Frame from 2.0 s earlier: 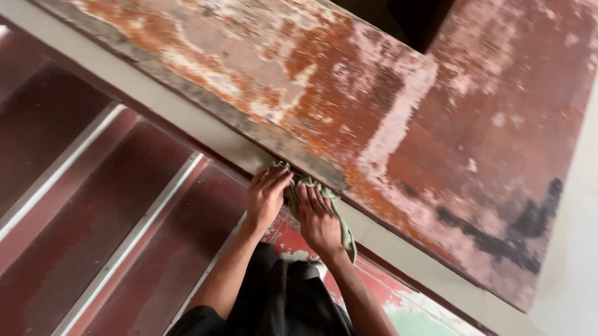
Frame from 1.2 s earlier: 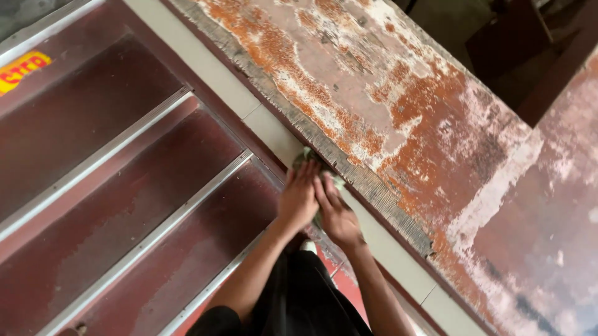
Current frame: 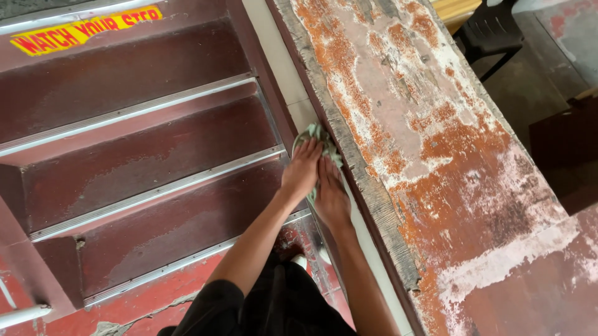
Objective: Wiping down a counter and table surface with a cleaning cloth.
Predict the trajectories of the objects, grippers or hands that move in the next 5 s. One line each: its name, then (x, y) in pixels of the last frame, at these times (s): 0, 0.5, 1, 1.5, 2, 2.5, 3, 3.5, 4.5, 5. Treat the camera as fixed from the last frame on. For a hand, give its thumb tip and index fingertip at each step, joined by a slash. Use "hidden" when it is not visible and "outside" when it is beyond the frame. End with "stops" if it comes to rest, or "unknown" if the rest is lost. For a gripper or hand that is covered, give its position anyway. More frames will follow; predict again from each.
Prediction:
light green cleaning cloth: (318, 149) (319, 152) (300, 116) (276, 68) (274, 63) (253, 32) (259, 23) outside outside outside
left hand: (315, 157)/(320, 141) (323, 168)/(322, 150) (300, 129)/(302, 111) (279, 81)/(281, 67) (272, 75)/(277, 62) (247, 40)/(258, 31) (247, 32)/(259, 28) outside outside outside
right hand: (323, 184)/(326, 160) (320, 190)/(326, 167) (298, 150)/(305, 124) (273, 91)/(280, 72) (271, 81)/(280, 72) (248, 40)/(254, 28) (245, 17)/(254, 11) outside outside outside

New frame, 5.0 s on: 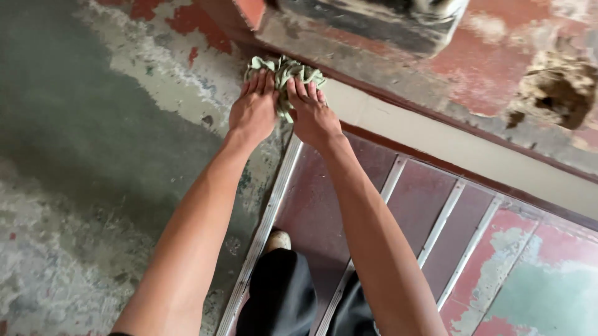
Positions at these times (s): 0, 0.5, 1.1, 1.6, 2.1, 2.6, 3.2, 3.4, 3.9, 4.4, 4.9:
light green cleaning cloth: (283, 78) (332, 96) (318, 93) (334, 116) (421, 162) (365, 108) (429, 182) (463, 211) (528, 242) (480, 284) (565, 335)
left hand: (275, 93)/(271, 69) (326, 106)/(319, 96) (312, 109)/(310, 77) (325, 136)/(325, 106) (409, 170)/(423, 152) (352, 131)/(356, 98) (403, 184)/(420, 169) (437, 210)/(458, 197) (500, 246)/(519, 233) (459, 279)/(459, 272) outside/(543, 330)
right hand: (293, 111)/(291, 80) (350, 124)/(356, 108) (318, 115)/(325, 88) (338, 145)/(345, 120) (421, 184)/(438, 162) (357, 138)/(378, 105) (434, 208)/(449, 192) (471, 235)/(485, 218) (531, 266)/(550, 249) (489, 305)/(485, 300) outside

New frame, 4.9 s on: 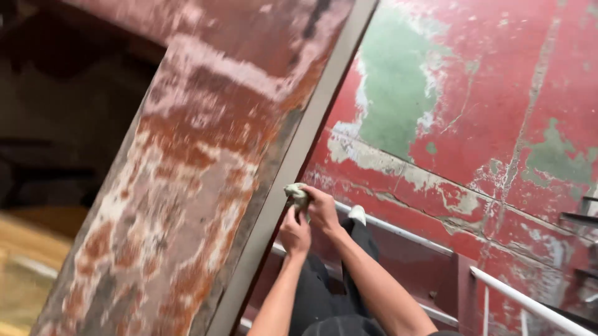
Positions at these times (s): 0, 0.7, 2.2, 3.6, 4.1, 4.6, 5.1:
light green cleaning cloth: (297, 197) (431, 213) outside outside outside outside outside
left hand: (305, 213)/(299, 206) (430, 215)/(428, 207) outside outside outside outside outside
right hand: (308, 198)/(301, 187) (434, 222)/(437, 215) outside outside outside outside outside

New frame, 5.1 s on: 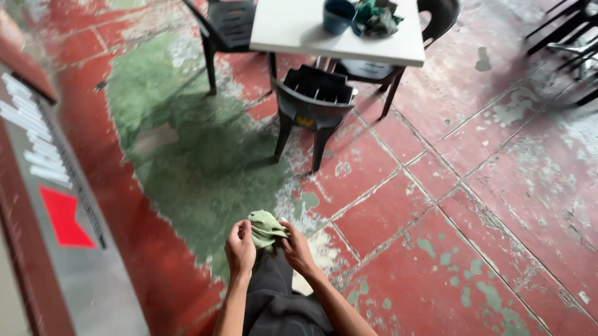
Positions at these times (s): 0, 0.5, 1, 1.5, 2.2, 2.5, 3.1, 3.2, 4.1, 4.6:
light green cleaning cloth: (264, 229) (303, 144) (346, 95) (379, 62) (324, 10) (312, 25) hidden hidden hidden (295, 54)
left hand: (248, 223)/(248, 222) (304, 160)/(306, 156) (344, 77)/(344, 78) (375, 58)/(368, 55) (319, 26)/(309, 17) (310, 35)/(303, 30) (293, 61)/(290, 64) (296, 64)/(285, 60) (307, 55)/(297, 47) (304, 51)/(304, 54)
right hand: (280, 238)/(279, 222) (305, 130)/(304, 128) (362, 99)/(353, 99) (394, 59)/(385, 59) (331, 11)/outside (318, 20)/(316, 16) (299, 49)/(298, 53) (295, 53)/(295, 56) (307, 52)/(304, 54) (310, 59)/(308, 57)

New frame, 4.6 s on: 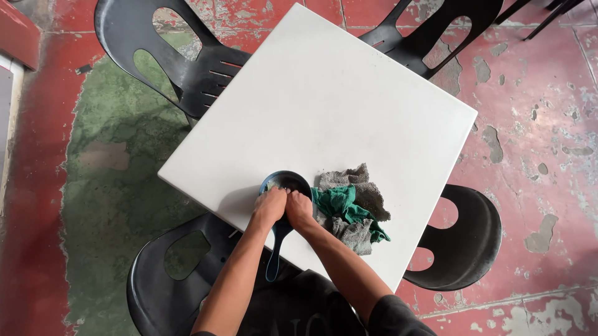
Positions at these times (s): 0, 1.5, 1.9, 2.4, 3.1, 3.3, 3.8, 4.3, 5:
light green cleaning cloth: (272, 188) hidden (291, 180) (289, 177) (283, 179) (289, 180) stops
left hand: (280, 198)/(282, 196) (279, 207)/(278, 207) (295, 197)/(280, 169) (290, 182)/(274, 176) (279, 188)/(266, 171) (290, 203)/(284, 164) (295, 189)/(291, 170) (285, 189)/(284, 180) (284, 184)/(282, 179)
right hand: (291, 200)/(292, 193) (294, 201)/(293, 195) (308, 186)/(306, 182) (311, 184)/(311, 176) (293, 189)/(294, 172) (296, 189)/(295, 171) (297, 188)/(291, 168) (296, 182)/(292, 165) (301, 187)/(294, 169)

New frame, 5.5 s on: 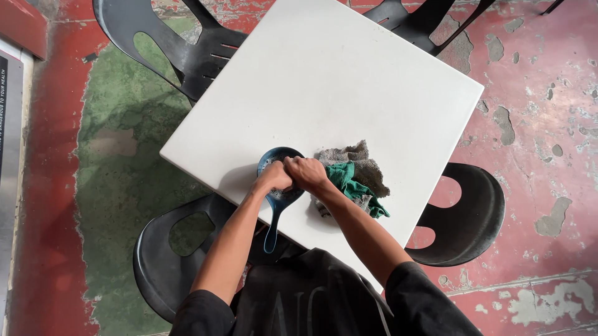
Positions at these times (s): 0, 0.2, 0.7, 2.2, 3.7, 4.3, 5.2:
light green cleaning cloth: (291, 169) (291, 169) (292, 166) (294, 167) hidden (285, 176) (281, 279)
left hand: (284, 183)/(283, 183) (286, 182)/(283, 179) (299, 187)/(287, 163) (290, 179)/(287, 180) (292, 184)/(290, 186) (284, 187)/(271, 169) (276, 286)/(270, 268)
right hand: (288, 167)/(294, 165) (293, 176)/(297, 170) (300, 182)/(300, 150) (301, 176)/(292, 151) (309, 175)/(313, 179) (290, 187)/(282, 163) (295, 259)/(292, 256)

